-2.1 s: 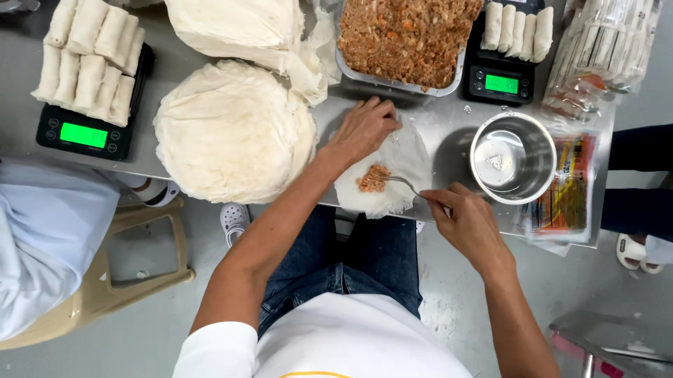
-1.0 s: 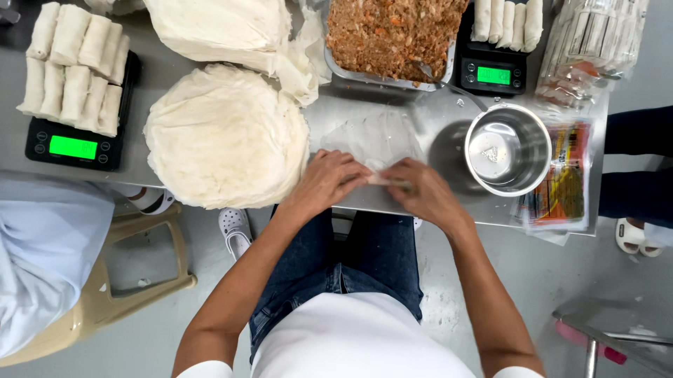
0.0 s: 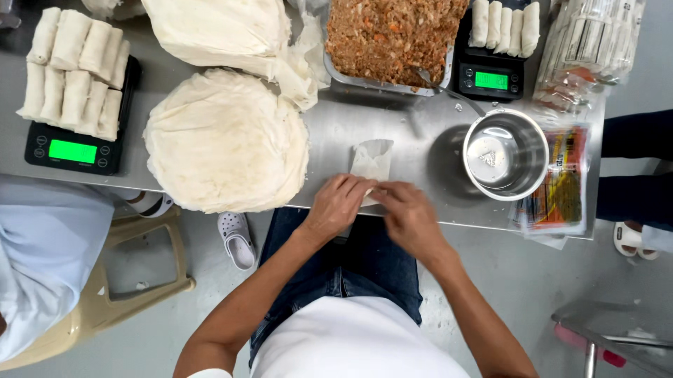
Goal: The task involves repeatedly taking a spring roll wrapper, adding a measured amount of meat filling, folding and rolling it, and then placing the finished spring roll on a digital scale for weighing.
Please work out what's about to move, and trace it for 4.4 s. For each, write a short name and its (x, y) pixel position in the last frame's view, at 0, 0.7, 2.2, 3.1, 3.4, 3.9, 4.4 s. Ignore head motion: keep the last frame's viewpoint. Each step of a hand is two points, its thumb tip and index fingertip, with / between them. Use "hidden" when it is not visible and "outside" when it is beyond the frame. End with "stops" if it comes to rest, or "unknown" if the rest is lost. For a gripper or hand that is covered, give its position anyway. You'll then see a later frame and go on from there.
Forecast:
spring roll wrapper with filling: (371, 173) (368, 176) (371, 165) (371, 155) (367, 152) (384, 176) (523, 26)
left hand: (367, 191)/(376, 181) (379, 212)/(374, 187) (369, 174)/(364, 173) (366, 159)/(365, 151) (368, 172)/(366, 138) (382, 182)/(393, 164) (310, 189)/(306, 165)
right hand: (392, 206)/(380, 196) (411, 148)/(379, 138) (381, 175)/(375, 172) (381, 158)/(371, 153) (375, 149)/(365, 148) (388, 187)/(384, 170) (529, 31)/(527, 23)

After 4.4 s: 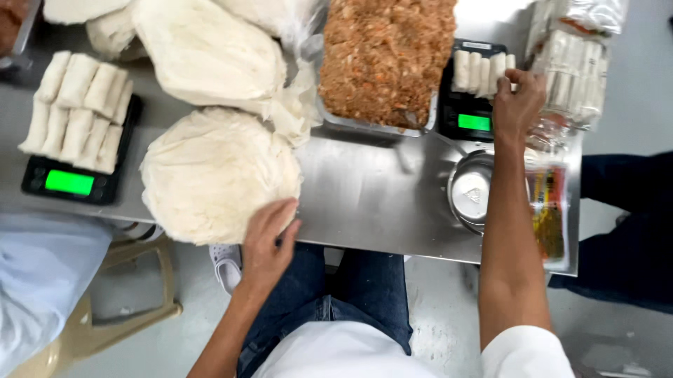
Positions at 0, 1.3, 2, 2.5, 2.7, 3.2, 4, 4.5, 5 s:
spring roll wrapper with filling: (503, 76) (485, 83) stops
small stack of wrappers: hidden (359, 188) (364, 191) (364, 194) (352, 191) (314, 202) (281, 222) (219, 176) hidden
thin stack of wrappers: hidden hidden hidden hidden hidden (378, 196) (393, 211) (395, 185) (352, 206)
left hand: (301, 223)/(298, 200) (330, 219)/(332, 205) (337, 225)/(338, 212) (339, 219)/(337, 199) (330, 205)/(327, 200) (306, 190)/(318, 204) (275, 217)/(275, 199) (263, 177)/(259, 150) (317, 231)/(315, 212)
right hand: (509, 79)/(507, 72) (346, 223)/(346, 215) (345, 215)/(345, 214) (365, 201)/(362, 195) (374, 199)/(372, 195) (383, 194)/(376, 198) (409, 212)/(413, 212) (413, 227)/(397, 203) (324, 243)/(332, 226)

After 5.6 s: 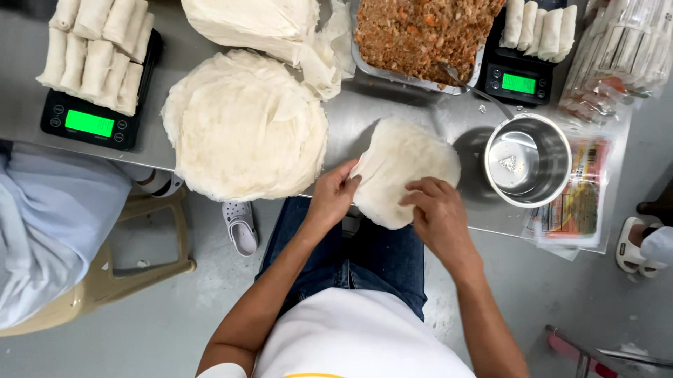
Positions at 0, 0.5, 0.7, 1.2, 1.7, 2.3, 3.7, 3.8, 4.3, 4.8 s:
thin stack of wrappers: (404, 171) (403, 163) (407, 165) (406, 166) (394, 169) (382, 177) (369, 171) (365, 179) (251, 131) hidden
spring roll wrapper with filling: hidden hidden hidden hidden hidden hidden (396, 166) (396, 177) (387, 166) (408, 151)
left hand: (359, 173)/(360, 155) (354, 185)/(355, 178) (361, 192)/(362, 185) (362, 192)/(357, 169) (352, 195)/(357, 157) (346, 174)/(360, 147) (353, 140)/(362, 131) (348, 143)/(360, 132) (286, 129)/(251, 88) (390, 215)/(394, 187)
right hand: (413, 205)/(397, 207) (387, 208)/(379, 202) (362, 200)/(366, 191) (381, 180)/(376, 184) (383, 162)/(380, 158) (393, 160)/(395, 144) (394, 154)/(399, 145) (395, 150)/(404, 141) (396, 140)/(404, 143) (451, 181)/(433, 168)

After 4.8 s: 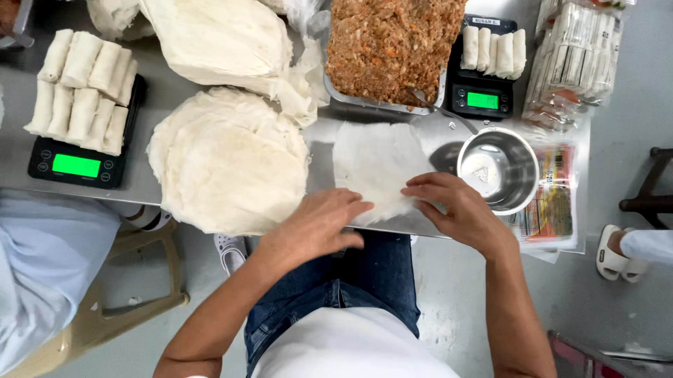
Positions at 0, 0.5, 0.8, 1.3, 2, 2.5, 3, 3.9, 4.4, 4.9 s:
metal fork: (445, 111) (458, 97) (461, 82) (429, 176) (437, 97) (435, 113) stops
spring roll wrapper with filling: (383, 171) (378, 178) (378, 178) (378, 178) (378, 180) (375, 167) (374, 164) (369, 190) stops
left hand: (369, 233)/(371, 206) (414, 192)/(405, 151) (416, 193)/(408, 152) (380, 216)/(358, 158) (362, 230)/(364, 225) (374, 195)/(377, 172) (386, 199)/(393, 187) (381, 223)/(379, 203) (385, 235)/(381, 206) (374, 228)/(378, 197)
right hand: (423, 197)/(405, 186) (469, 109)/(465, 101) (465, 91)/(454, 73) (444, 198)/(439, 185) (447, 109)/(433, 98) (381, 198)/(377, 190) (414, 201)/(420, 195) (494, 188)/(480, 176) (407, 165)/(375, 159) (401, 171)/(373, 157)

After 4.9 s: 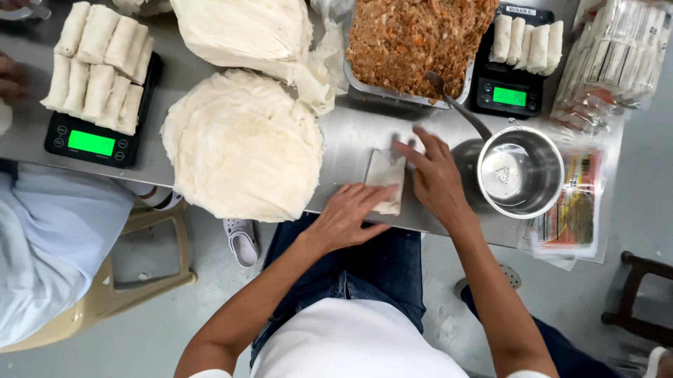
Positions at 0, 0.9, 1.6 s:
spring roll wrapper with filling: (384, 183) (388, 171) (389, 166)
left hand: (388, 222)/(394, 191) (386, 182)/(379, 183) (382, 163)/(381, 162)
right hand: (419, 166)/(392, 150) (398, 189)/(394, 184) (398, 167)/(392, 162)

